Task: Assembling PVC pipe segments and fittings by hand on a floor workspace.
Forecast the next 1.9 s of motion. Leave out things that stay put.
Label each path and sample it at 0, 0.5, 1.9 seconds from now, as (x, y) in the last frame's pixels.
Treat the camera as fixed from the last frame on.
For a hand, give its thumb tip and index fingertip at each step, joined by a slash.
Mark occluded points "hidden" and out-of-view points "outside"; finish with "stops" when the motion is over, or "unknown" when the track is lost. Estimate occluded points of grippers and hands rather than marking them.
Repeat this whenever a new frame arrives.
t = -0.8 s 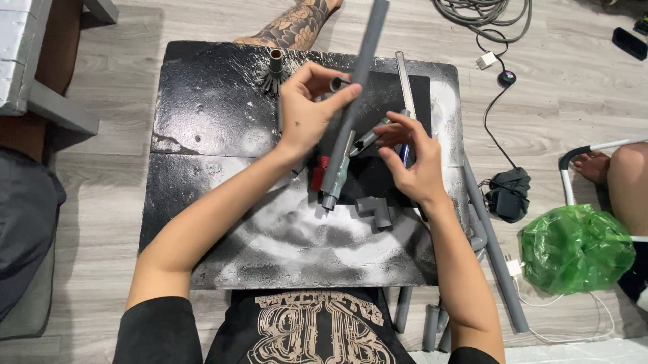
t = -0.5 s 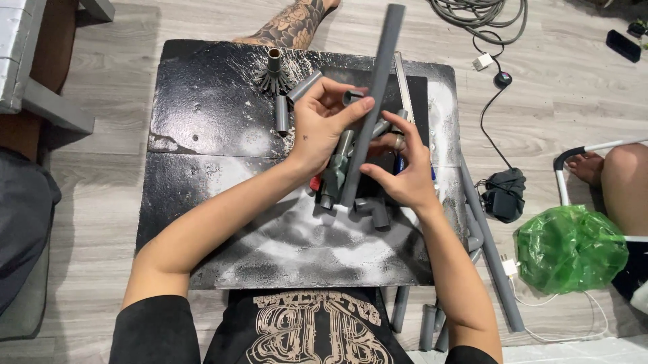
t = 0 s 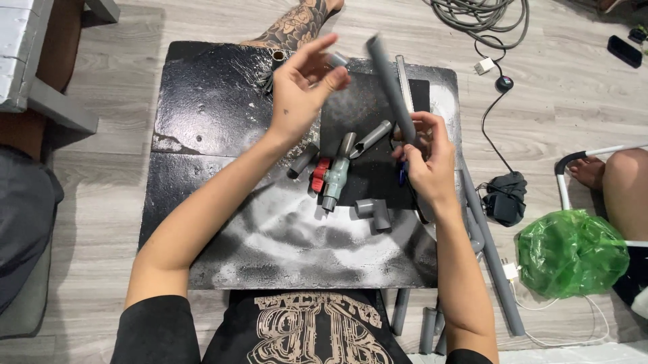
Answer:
long gray PVC pipe: (396, 99) (388, 115) (383, 114)
small gray PVC fitting: (336, 61) (343, 73) (334, 74)
left hand: (346, 71)/(336, 33) (343, 78)/(351, 58) (342, 88)/(338, 79)
right hand: (411, 150)/(410, 116) (401, 134)/(409, 120) (402, 135)/(407, 126)

